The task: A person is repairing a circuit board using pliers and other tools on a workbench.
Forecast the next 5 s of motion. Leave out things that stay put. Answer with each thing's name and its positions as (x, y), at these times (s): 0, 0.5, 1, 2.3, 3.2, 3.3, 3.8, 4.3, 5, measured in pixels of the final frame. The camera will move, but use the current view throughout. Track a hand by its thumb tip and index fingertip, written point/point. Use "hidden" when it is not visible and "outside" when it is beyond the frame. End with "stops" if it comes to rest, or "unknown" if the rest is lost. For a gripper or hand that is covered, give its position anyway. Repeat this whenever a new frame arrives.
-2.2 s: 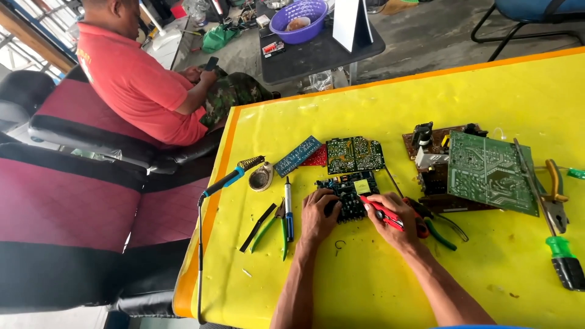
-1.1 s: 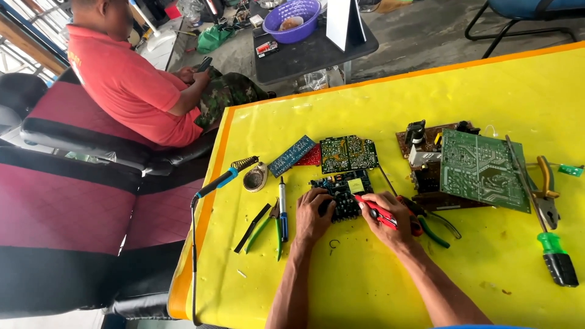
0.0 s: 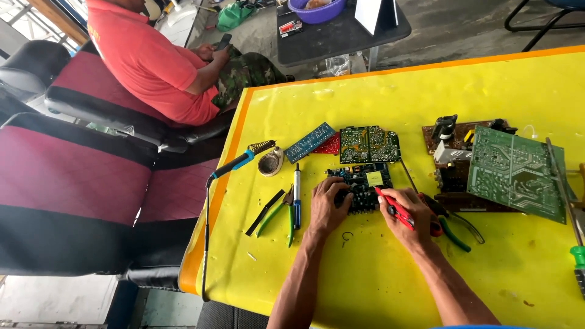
red utility knife: (395, 206) (395, 204) (395, 202) (395, 201) (392, 192) (392, 193) (394, 193) stops
right hand: (382, 198)/(383, 194) (380, 197)/(381, 192) (379, 193)/(380, 188) (380, 194)/(380, 191) (377, 185)/(379, 182) (378, 187)/(380, 183) (378, 189)/(380, 182) (383, 194)/(379, 185) (382, 194)/(382, 186)

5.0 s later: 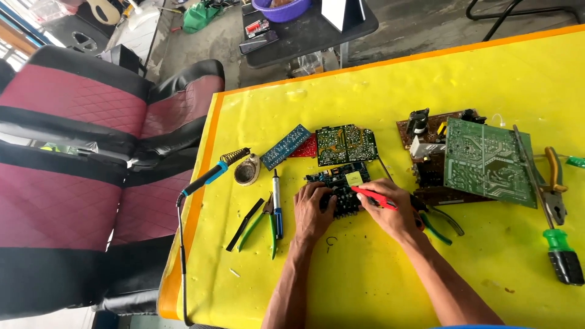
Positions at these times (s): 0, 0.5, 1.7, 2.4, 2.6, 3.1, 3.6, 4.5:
red utility knife: (376, 196) (379, 192) (361, 193) (357, 191) (361, 191) (373, 191) (377, 190) (392, 186)
left hand: (336, 198)/(331, 193) (336, 199)/(331, 195) (324, 198)/(324, 190) (324, 197)/(323, 192) (326, 198)/(324, 194) (333, 200)/(330, 193) (334, 201)/(329, 197) (329, 199)/(326, 194)
right hand: (362, 197)/(360, 189) (365, 190)/(367, 180) (348, 194)/(350, 186) (343, 196)/(347, 188) (348, 193)/(351, 187) (358, 189)/(361, 182) (365, 193)/(366, 185) (379, 187)/(381, 182)

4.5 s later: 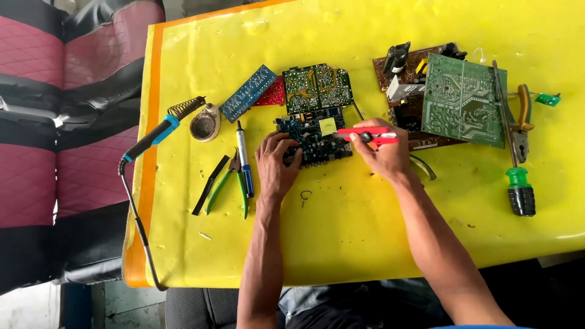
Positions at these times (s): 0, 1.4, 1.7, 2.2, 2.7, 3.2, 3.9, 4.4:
red utility knife: (367, 133) (367, 134) (367, 134) (355, 143) (351, 145) stops
right hand: (354, 135)/(356, 129) (357, 137)/(358, 128) (356, 136)/(357, 126) (340, 145)/(341, 135) (339, 147)/(340, 139) (338, 147)/(341, 138) (334, 152)/(335, 142) (336, 147)/(337, 135)

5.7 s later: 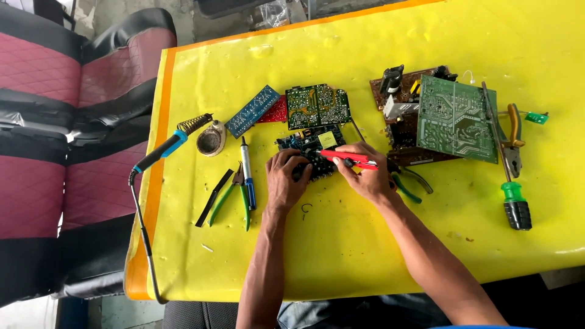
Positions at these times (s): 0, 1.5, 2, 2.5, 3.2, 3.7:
red utility knife: (349, 158) (332, 166) stops
left hand: (311, 168)/(307, 163) (300, 167)/(296, 160) stops
right hand: (336, 159)/(336, 148) (321, 169)/(317, 159) (320, 173)/(318, 162) (321, 172)/(318, 162) (323, 168)/(320, 159) (323, 168)/(322, 157)

